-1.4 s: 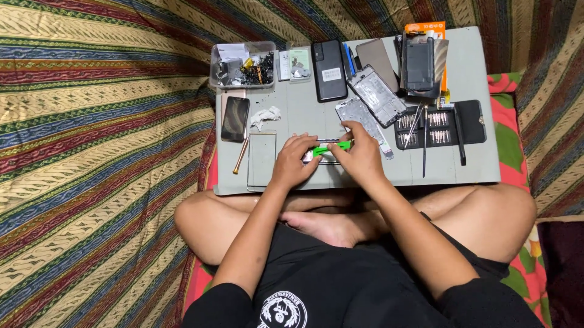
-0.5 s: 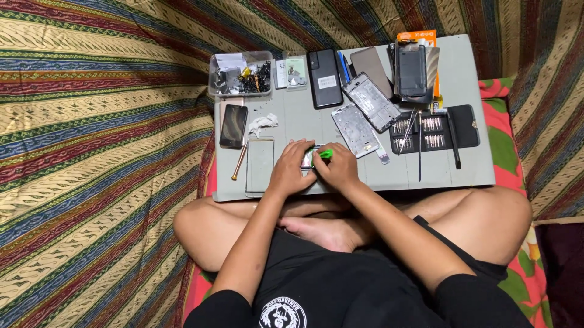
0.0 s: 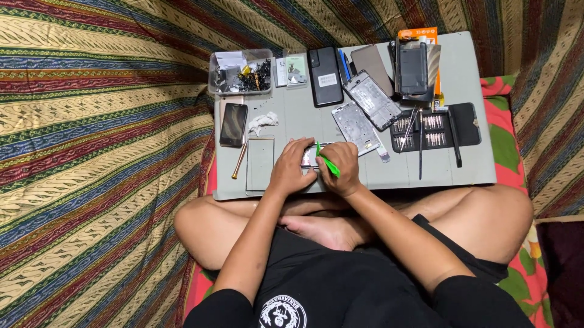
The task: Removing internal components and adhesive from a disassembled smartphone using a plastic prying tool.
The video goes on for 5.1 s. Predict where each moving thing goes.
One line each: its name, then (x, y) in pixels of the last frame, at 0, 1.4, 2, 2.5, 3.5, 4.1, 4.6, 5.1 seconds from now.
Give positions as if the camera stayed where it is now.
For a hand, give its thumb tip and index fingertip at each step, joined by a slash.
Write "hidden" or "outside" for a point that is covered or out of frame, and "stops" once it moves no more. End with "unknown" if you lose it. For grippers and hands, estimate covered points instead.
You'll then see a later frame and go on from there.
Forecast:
green plastic prying tool: (327, 163) (318, 159) (324, 154) stops
right hand: (315, 157)/(318, 152) (309, 158)/(311, 153) (320, 154)/(328, 143) (321, 152)/(337, 133) (327, 148)/(336, 136) (323, 148)/(329, 138) (327, 148)/(334, 138) (323, 149)/(333, 136)

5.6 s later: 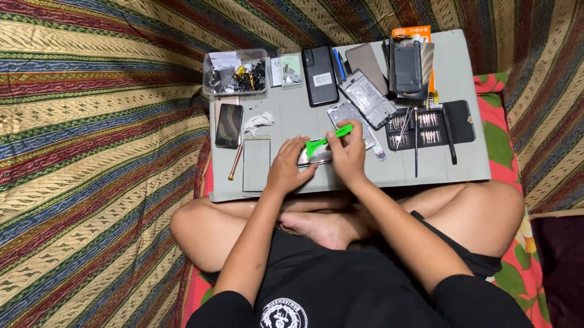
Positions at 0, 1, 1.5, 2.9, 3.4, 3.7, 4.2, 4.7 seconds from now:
green plastic prying tool: (328, 138) (323, 147) (335, 147) (320, 150) (318, 153) stops
right hand: (331, 134)/(339, 126) (323, 146)/(331, 139) (336, 144)/(343, 138) (322, 153)/(327, 146) (326, 152)/(329, 150) (320, 152)/(323, 148) (323, 153)/(329, 149) (323, 153)/(328, 149)

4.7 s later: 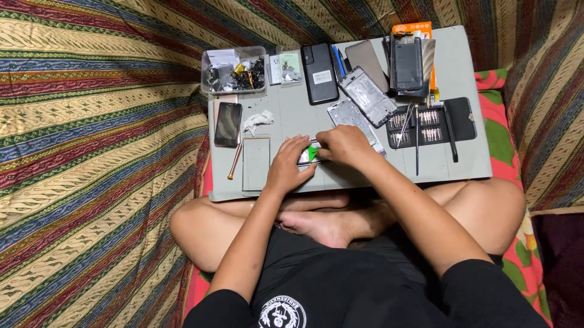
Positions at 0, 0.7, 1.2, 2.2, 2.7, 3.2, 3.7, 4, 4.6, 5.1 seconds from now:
green plastic prying tool: (314, 153) (314, 153) (314, 152) (318, 152) (313, 152) (321, 152) (317, 153) (326, 151) (327, 151) (312, 153)
right hand: (323, 152)/(329, 148) (321, 151)/(328, 149) (323, 151)/(328, 148) (328, 152)/(331, 148) (319, 151)/(319, 139) (330, 154)/(328, 151) (327, 155)/(326, 151) (335, 153)/(333, 150) (336, 152)/(334, 148) (322, 154)/(322, 150)

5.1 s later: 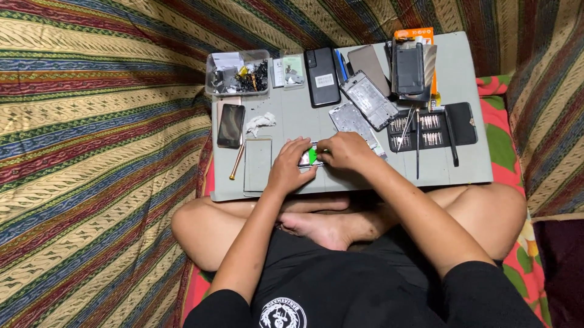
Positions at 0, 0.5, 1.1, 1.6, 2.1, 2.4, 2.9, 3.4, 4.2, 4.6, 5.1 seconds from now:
green plastic prying tool: (314, 156) (315, 155) (317, 154) (322, 153) (328, 153) (316, 154) (325, 153) (326, 153) (315, 154) (325, 152) (323, 152)
right hand: (324, 157)/(324, 153) (324, 157)/(324, 153) (327, 155)/(326, 152) (332, 154)/(330, 151) (338, 155)/(337, 151) (326, 155)/(325, 153) (335, 154)/(334, 150) (335, 155)/(334, 151) (326, 154)/(325, 152) (334, 154)/(333, 151) (332, 153)/(332, 150)

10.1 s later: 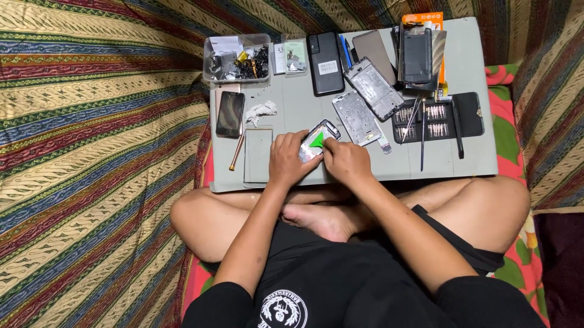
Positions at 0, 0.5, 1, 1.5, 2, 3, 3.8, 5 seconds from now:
green plastic prying tool: (319, 142) (318, 139) (316, 136) (321, 144) (324, 142) (325, 137) (347, 141) (330, 132)
left hand: (323, 157)/(307, 132) (323, 157)/(307, 133) (322, 156)/(308, 132) (323, 157)/(307, 132) (323, 156)/(308, 133) (322, 165)/(314, 145) (325, 166)/(318, 144) (320, 161)/(309, 131)
right hand: (329, 149)/(327, 148) (327, 146)/(326, 145) (326, 144)/(324, 144) (330, 153)/(329, 149) (332, 150)/(333, 149) (334, 142)/(330, 138) (347, 152)/(350, 138) (328, 135)/(321, 141)

